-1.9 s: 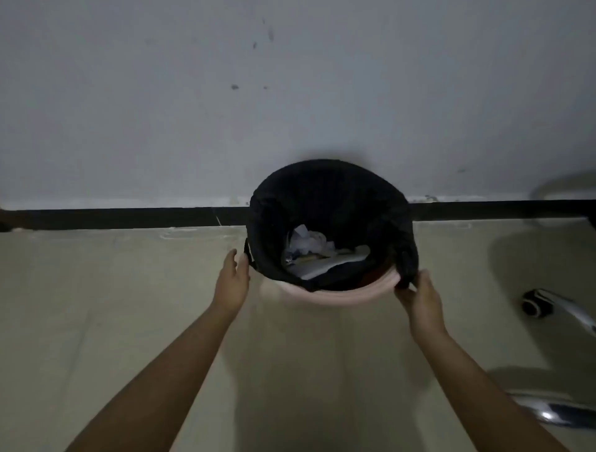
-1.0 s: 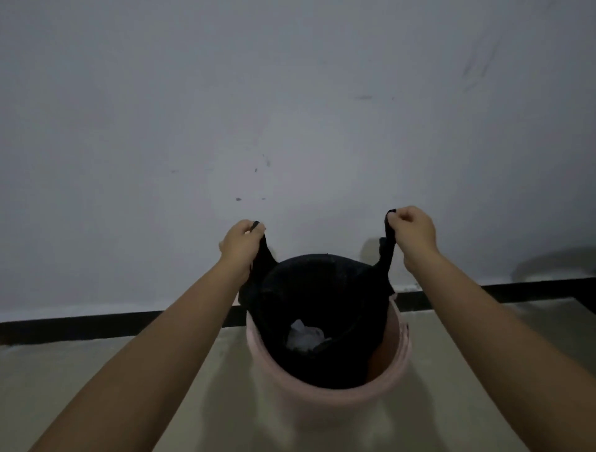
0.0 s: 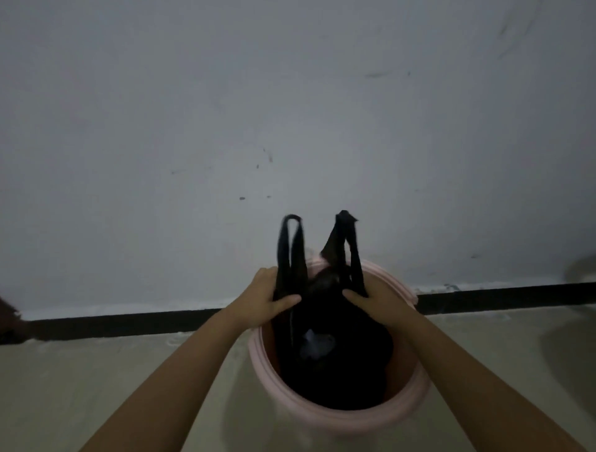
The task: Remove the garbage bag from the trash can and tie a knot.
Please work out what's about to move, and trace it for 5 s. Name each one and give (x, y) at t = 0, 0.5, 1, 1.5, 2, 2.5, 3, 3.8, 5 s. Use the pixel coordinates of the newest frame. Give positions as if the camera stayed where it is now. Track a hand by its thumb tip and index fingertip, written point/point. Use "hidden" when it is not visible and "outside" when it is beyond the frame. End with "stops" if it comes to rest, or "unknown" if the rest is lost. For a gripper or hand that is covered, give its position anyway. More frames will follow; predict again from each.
filled black garbage bag: (331, 340) (337, 352) (327, 334) (333, 370) (341, 376) (341, 373) (341, 369) (336, 355) (333, 371)
left hand: (314, 288)/(302, 294) (296, 260)/(305, 271) (262, 261)/(267, 271) (326, 311)/(334, 296) (334, 317)/(327, 335) (321, 310)/(323, 310) (302, 286)/(323, 312) (274, 314)/(240, 325) (357, 323)/(330, 342)
right hand: (340, 291)/(337, 274) (357, 278)/(353, 272) (380, 266)/(377, 265) (342, 295)/(333, 290) (345, 327)/(338, 339) (356, 299)/(353, 271) (377, 285)/(362, 292) (391, 259)/(402, 282) (370, 251)/(360, 257)

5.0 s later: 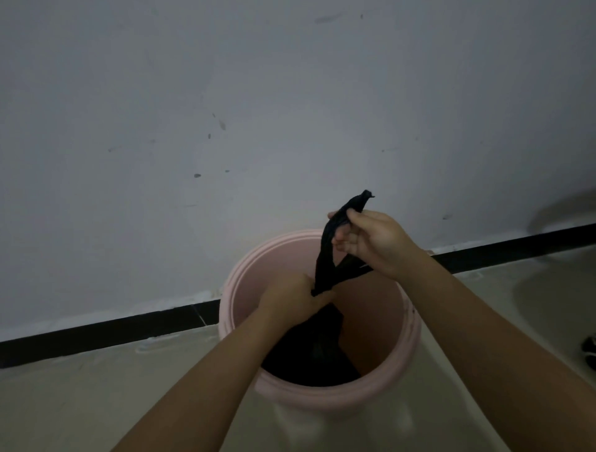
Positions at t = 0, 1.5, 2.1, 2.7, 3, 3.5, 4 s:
filled black garbage bag: (315, 345) (320, 352) (313, 351) (313, 357) (316, 357) (308, 351) (285, 338)
left hand: (335, 291)/(308, 314) (304, 339)/(288, 324) (276, 301)/(269, 305) (285, 317)/(284, 319) (296, 323)/(291, 318) (289, 312)/(291, 311) (242, 327)/(238, 332)
right hand: (341, 212)/(330, 218) (327, 319)/(318, 306) (302, 290)/(279, 299) (297, 307)/(284, 322) (301, 324)/(304, 328) (307, 310)/(318, 317) (316, 308)/(319, 306)

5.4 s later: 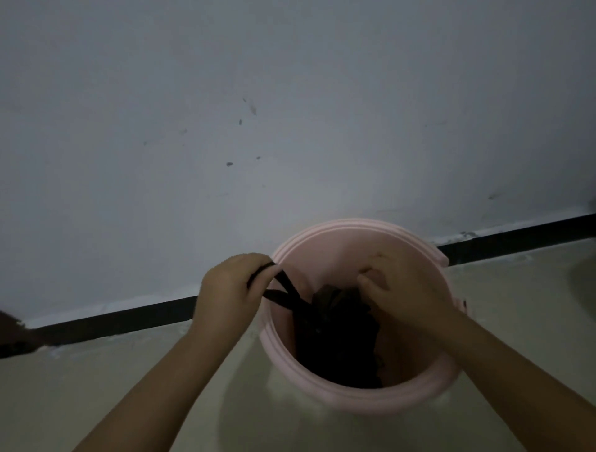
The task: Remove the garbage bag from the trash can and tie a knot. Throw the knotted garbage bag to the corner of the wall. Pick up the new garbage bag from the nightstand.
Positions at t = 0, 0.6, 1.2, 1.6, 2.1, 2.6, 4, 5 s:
left hand: (278, 263)/(274, 276) outside unknown
right hand: (357, 273)/(359, 270) outside unknown

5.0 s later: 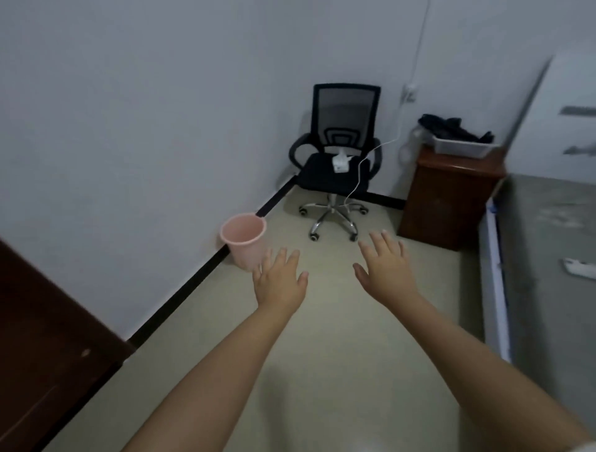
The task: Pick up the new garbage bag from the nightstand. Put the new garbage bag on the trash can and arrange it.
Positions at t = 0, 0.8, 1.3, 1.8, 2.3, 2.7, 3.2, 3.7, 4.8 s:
empty black garbage bag: (453, 130) (453, 130) (453, 130) (453, 130) (450, 127) (451, 125) (428, 104) (375, 157) (226, 173)
left hand: (304, 269)/(295, 246) (399, 115)/(397, 104) (428, 106)/(425, 99) (433, 109)/(427, 117) (431, 118)/(424, 130) (428, 109)/(416, 124) (398, 105)/(384, 119) (355, 149)/(347, 162) (215, 169)/(215, 176)
right hand: (361, 285)/(368, 258) (442, 126)/(452, 113) (461, 120)/(467, 111) (458, 121)/(462, 119) (447, 116)/(447, 123) (442, 110)/(438, 123) (408, 107)/(404, 105) (359, 142)/(353, 147) (230, 167)/(232, 178)

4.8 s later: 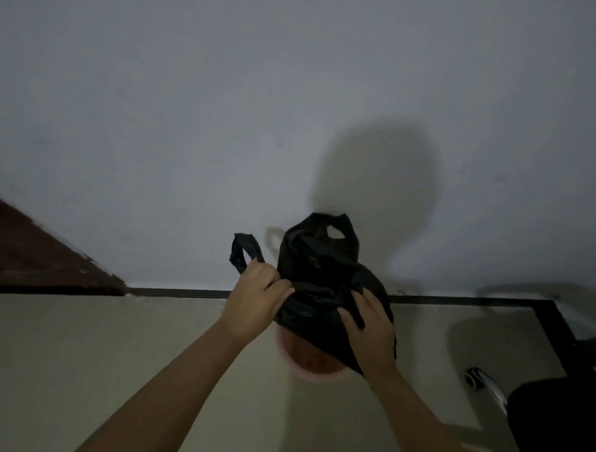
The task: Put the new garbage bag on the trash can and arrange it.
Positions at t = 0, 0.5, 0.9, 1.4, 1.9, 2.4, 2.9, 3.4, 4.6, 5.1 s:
empty black garbage bag: (328, 289) (322, 302) (299, 294) (309, 326) (319, 333) (326, 353) (319, 349) (328, 326) (318, 339) (323, 331)
left hand: (292, 274)/(285, 280) (304, 320)/(289, 318) (275, 315)/(266, 307) (280, 354)/(278, 348) (270, 355)/(263, 357) (270, 382)/(279, 366) (279, 336)/(270, 328) (279, 295)/(279, 303) (282, 379)/(277, 380) (278, 379)/(277, 381)
right hand: (343, 298)/(345, 296) (319, 350)/(327, 328) (310, 336)/(321, 315) (326, 389)/(321, 346) (358, 353)/(359, 355) (357, 387)/(361, 383) (345, 336)/(350, 319) (355, 295)/(360, 293) (361, 365)/(355, 363) (360, 371)/(359, 371)

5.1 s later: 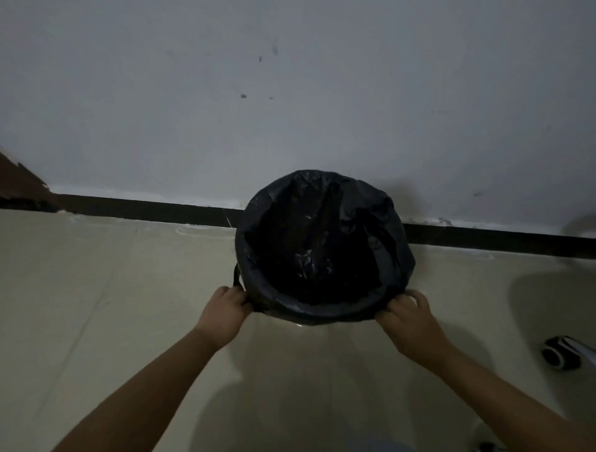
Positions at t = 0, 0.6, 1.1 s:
left hand: (238, 314)/(240, 320) (281, 237)/(252, 209) (284, 235)/(261, 207)
right hand: (385, 305)/(382, 309) (414, 244)/(410, 242) (405, 226)/(405, 221)

